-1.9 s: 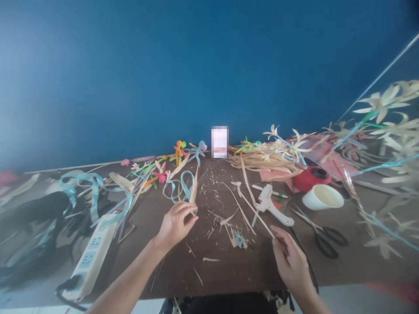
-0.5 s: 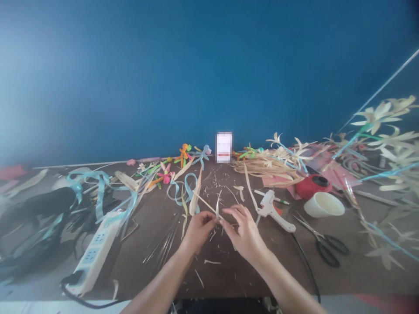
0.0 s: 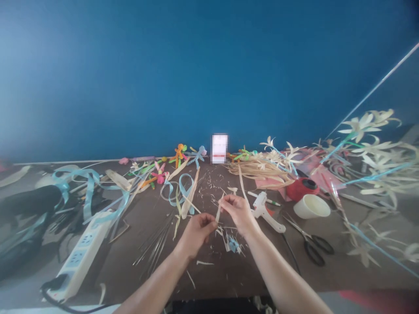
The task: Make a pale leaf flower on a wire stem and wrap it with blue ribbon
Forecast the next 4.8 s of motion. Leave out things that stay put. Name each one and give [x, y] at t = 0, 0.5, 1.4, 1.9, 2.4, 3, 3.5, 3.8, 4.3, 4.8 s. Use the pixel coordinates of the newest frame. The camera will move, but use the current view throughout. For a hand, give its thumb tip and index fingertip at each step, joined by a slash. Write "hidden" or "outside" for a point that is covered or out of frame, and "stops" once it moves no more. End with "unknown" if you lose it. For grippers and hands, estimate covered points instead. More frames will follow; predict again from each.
black-handled scissors: [308, 239] [308, 239] [308, 239] [307, 236] [321, 254] [228, 235] [228, 231] stops
straight pale leaf strip: [196, 209] [193, 206] [194, 208] [191, 202] [191, 204] [189, 206] [192, 209] stops
short pale leaf petal: [219, 212] [214, 210] [215, 210] [212, 206] [212, 209] [214, 211] [219, 212] [218, 213] stops
left hand: [218, 222]/[217, 224] [206, 215]/[205, 219] [218, 211]/[217, 214] [213, 210]/[212, 208] [213, 208]/[214, 214] [215, 211]/[214, 215] [220, 212]/[219, 217] [219, 215]/[219, 218] [218, 218]/[219, 220] [218, 220]/[219, 221]
right hand: [219, 201]/[220, 206] [227, 202]/[227, 207] [227, 229]/[228, 239] [311, 240]/[311, 236] [322, 273]/[315, 262] [231, 243]/[231, 241] [230, 239]/[233, 240] [228, 240]/[234, 240] [229, 242]/[235, 242] [230, 243]/[238, 243]

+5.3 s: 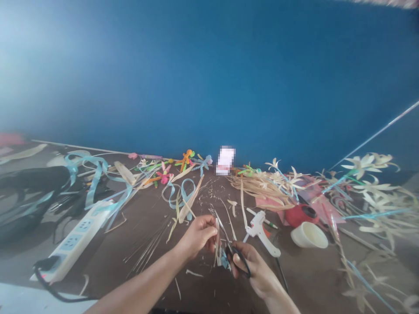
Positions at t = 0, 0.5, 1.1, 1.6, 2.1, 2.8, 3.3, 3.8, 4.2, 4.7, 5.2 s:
black-handled scissors: [228, 243] [235, 251] [243, 254] [244, 255] [244, 245] [224, 251] [218, 246] [218, 245] [225, 246] [267, 262] [308, 278]
straight pale leaf strip: [193, 214] [190, 210] [187, 207] [188, 208] [187, 208] [186, 208] [190, 213] [191, 212] [190, 211] [194, 214] [200, 221]
short pale leaf petal: [217, 226] [214, 231] [213, 232] [215, 233] [213, 227] [211, 212] [214, 211] [214, 213] [208, 216] [203, 219] [188, 208]
left hand: [217, 232]/[217, 233] [207, 233]/[211, 233] [210, 233]/[211, 232] [211, 234]/[212, 233] [212, 229]/[211, 228] [208, 210]/[206, 212] [207, 215]/[206, 214] [209, 216]/[206, 215] [207, 216]/[205, 216] [202, 217]/[203, 219] [190, 211]/[190, 214]
right hand: [235, 255]/[230, 260] [237, 262]/[241, 262] [244, 268]/[250, 264] [247, 270]/[252, 265] [245, 255]/[245, 255] [232, 269]/[225, 271] [217, 255]/[219, 261] [216, 253]/[220, 261] [223, 258]/[225, 265] unknown

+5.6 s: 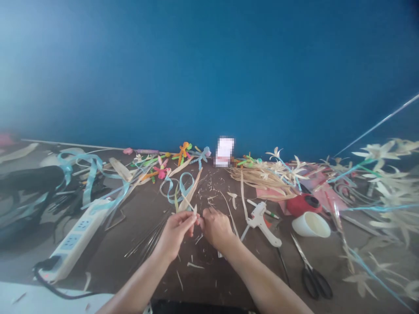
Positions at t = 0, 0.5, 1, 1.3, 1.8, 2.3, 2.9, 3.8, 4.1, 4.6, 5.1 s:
straight pale leaf strip: [192, 208] [208, 198] [201, 215] [198, 222] [201, 232] [215, 204] [222, 197] [230, 180] [216, 195] [214, 205] [213, 181]
short pale leaf petal: [195, 210] [209, 209] [213, 219] [212, 225] [212, 220] [211, 214] [215, 227] hidden hidden hidden hidden
long yellowish leaf strip: [179, 214] [179, 214] [179, 214] [179, 214] [179, 214] [179, 214] [179, 214] [179, 214] [180, 199] [162, 202] [157, 212]
left hand: [196, 217]/[199, 221] [209, 215]/[211, 219] [212, 227]/[212, 231] [211, 232]/[210, 239] [212, 247]/[215, 256] [209, 222]/[211, 226] [208, 234]/[207, 240] [172, 204]/[172, 198] [178, 202]/[176, 194] [160, 194]/[157, 187] [179, 206]/[181, 203]
right hand: [203, 219]/[203, 219] [220, 207]/[218, 216] [216, 220]/[218, 234] [213, 227]/[216, 242] [219, 238]/[225, 262] [225, 217]/[223, 227] [233, 212]/[234, 231] [237, 193]/[239, 196] [219, 212]/[221, 211] [225, 223]/[224, 226] [217, 193]/[216, 185]

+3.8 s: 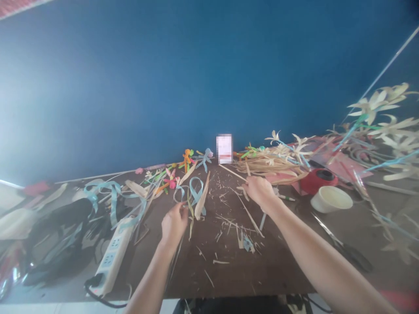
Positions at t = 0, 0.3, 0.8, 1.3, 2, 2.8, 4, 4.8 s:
straight pale leaf strip: [234, 174] [223, 191] [225, 201] [219, 179] [226, 183] stops
long yellowish leaf strip: [192, 220] [190, 202] [175, 209] [173, 219] stops
left hand: [186, 208]/[186, 204] [192, 206]/[188, 198] [172, 201]/[169, 196] [193, 209]/[194, 206] [215, 220]/[218, 220] [210, 206]/[213, 208] [228, 216]/[230, 220] [236, 219]/[232, 222]
right hand: [245, 185]/[248, 187] [231, 207]/[233, 205] [240, 216]/[239, 219] [226, 189]/[224, 182] [227, 215]/[226, 219] [233, 213]/[230, 211] [237, 207]/[227, 201] [230, 208]/[235, 210]

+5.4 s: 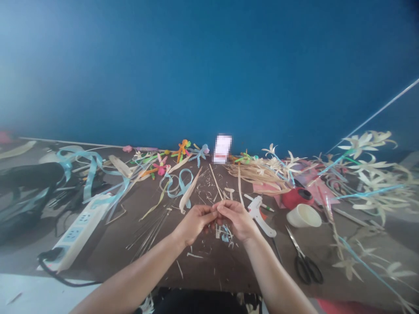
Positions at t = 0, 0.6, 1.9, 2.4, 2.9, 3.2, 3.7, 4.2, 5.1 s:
left hand: [220, 213]/[221, 221] [222, 213]/[223, 220] [219, 209]/[224, 216] [220, 210]/[221, 214] [217, 214]/[214, 217] [210, 209]/[211, 211] [212, 210]/[214, 209] [216, 216]/[218, 217] [214, 212]/[214, 215]
right hand: [218, 207]/[216, 209] [222, 202]/[223, 209] [218, 201]/[223, 209] [223, 198]/[222, 200] [225, 198]/[225, 200] [224, 199]/[225, 203] [215, 213]/[211, 215] [214, 209]/[213, 212] [216, 209]/[213, 210]

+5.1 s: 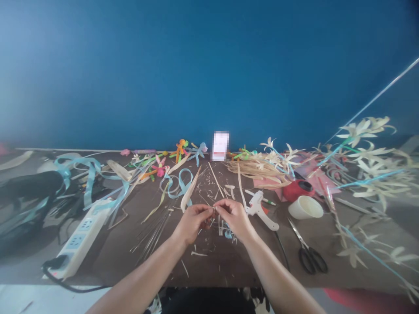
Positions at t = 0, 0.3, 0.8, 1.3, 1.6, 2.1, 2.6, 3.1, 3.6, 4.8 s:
thin wire: [211, 205] [211, 205] [213, 207] [215, 206] [215, 204] [216, 203] [217, 206] [217, 207] [218, 209] [218, 213]
left hand: [214, 210]/[215, 213] [214, 208]/[215, 211] [213, 211]/[214, 208] [217, 208]/[215, 213] [215, 206]/[214, 207] [215, 204]/[215, 206] [217, 207]/[217, 204] [217, 208]/[218, 206] stops
right hand: [217, 206]/[214, 208] [218, 208]/[215, 209] [218, 209]/[216, 213] [220, 207]/[217, 211] [221, 206]/[218, 206] [222, 206]/[219, 208] [221, 209]/[220, 211] [221, 209]/[220, 211] [224, 208]/[222, 209] [227, 209]/[225, 211]

